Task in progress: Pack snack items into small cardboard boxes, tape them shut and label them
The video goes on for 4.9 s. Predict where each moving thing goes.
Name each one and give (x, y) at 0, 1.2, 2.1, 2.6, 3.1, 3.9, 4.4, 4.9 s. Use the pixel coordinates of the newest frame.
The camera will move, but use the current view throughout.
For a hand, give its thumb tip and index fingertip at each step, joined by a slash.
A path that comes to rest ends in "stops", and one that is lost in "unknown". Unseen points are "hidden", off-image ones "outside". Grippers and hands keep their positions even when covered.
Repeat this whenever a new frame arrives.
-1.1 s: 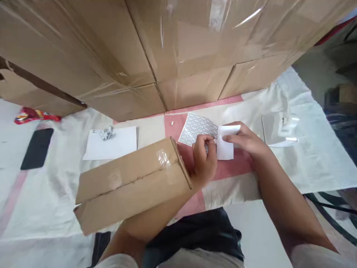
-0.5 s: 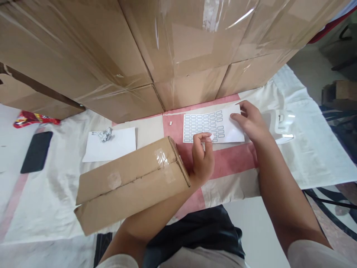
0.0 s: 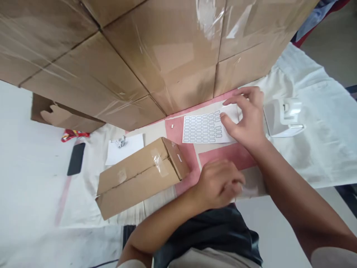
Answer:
small taped cardboard box: (141, 176) (146, 182) (135, 194) (138, 188) (137, 191) (138, 190) (139, 188) (140, 187)
small white label sticker: hidden hidden (159, 223) hidden hidden (163, 212) (161, 220) (161, 225)
left hand: (241, 189)/(242, 189) (139, 253)/(160, 225) (163, 231)/(164, 228) (166, 221)/(163, 222) (167, 217)/(164, 217) (164, 211)/(164, 215) (163, 220)/(160, 225) (166, 225)/(163, 230)
right hand: (219, 115)/(223, 105) (172, 207)/(147, 193) (154, 240)/(143, 212) (154, 237)/(146, 205) (163, 236)/(147, 219) (161, 239)/(149, 214) (162, 234)/(151, 210) (161, 232)/(150, 207)

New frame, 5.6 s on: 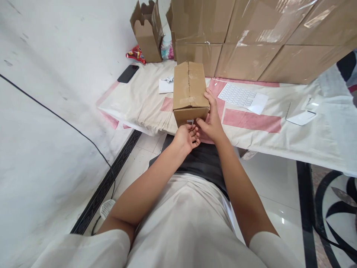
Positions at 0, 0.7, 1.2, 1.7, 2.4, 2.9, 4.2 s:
small taped cardboard box: (190, 93) (190, 92) (189, 92) (189, 91) (188, 92) (187, 87) (319, 107)
left hand: (195, 127)/(195, 127) (192, 124)/(192, 123) (191, 124)/(191, 122) (191, 125)/(190, 124) (191, 123)/(189, 124) (180, 121)/(174, 124) (263, 140)/(295, 83)
right hand: (195, 119)/(202, 94) (194, 119)/(203, 94) (193, 120)/(202, 94) (194, 119)/(203, 95) (190, 121)/(203, 94) (187, 118)/(200, 93) (294, 131)/outside

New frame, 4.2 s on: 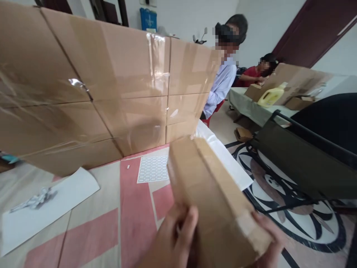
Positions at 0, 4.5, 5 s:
right hand: (217, 246)/(244, 199) outside unknown

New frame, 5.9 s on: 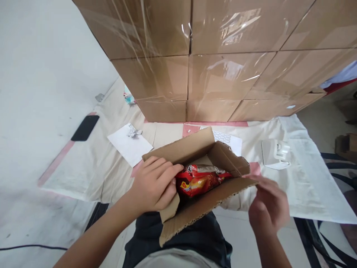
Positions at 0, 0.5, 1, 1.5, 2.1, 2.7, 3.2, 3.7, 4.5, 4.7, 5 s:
small cardboard box with notched flaps: (195, 185) (192, 193) (191, 193) (185, 195) (184, 192) (184, 207) (176, 183) (191, 163) (191, 157) stops
red snack packet: (201, 179) (190, 182) (192, 179) (185, 184) (191, 176) (183, 185) hidden hidden hidden hidden hidden
left hand: (173, 178)/(183, 168) (158, 244)/(174, 205) (175, 189)/(170, 196) (166, 203)/(172, 204) (163, 181)/(172, 180) (160, 262)/(167, 213) (148, 190)/(156, 172) (180, 177)/(188, 161) (189, 165)/(197, 157) (186, 161)/(195, 155) (184, 163)/(195, 160)
right hand: (254, 202)/(254, 185) (236, 182)/(232, 165) unknown

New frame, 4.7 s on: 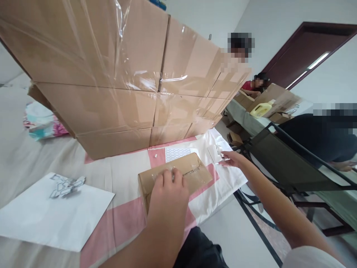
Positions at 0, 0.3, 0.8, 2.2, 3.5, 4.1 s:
left hand: (175, 188)/(179, 178) (174, 191)/(181, 182) (176, 191)/(180, 181) (180, 187)/(181, 176) (181, 192)/(180, 176) (181, 193)/(180, 177)
right hand: (219, 153)/(224, 156) (219, 154)/(222, 157) (222, 157)/(223, 157) (222, 158)/(223, 162) (221, 158)/(226, 165) (220, 158)/(225, 165)

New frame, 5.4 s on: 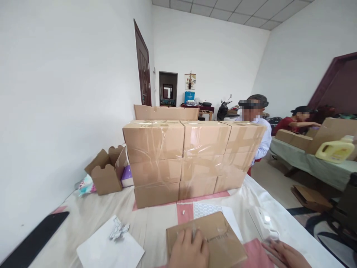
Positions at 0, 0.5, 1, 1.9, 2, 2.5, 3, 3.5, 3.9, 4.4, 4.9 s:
small cardboard box with notched flaps: hidden (204, 248) (206, 256) (202, 250) (203, 249) (204, 251) (210, 254) (210, 254) (203, 256) (207, 249) (206, 250)
strip of clear tape: hidden (255, 247) (228, 237) (211, 245) (213, 246) (213, 232) (219, 254) (208, 267) (202, 260) (203, 248) (203, 248)

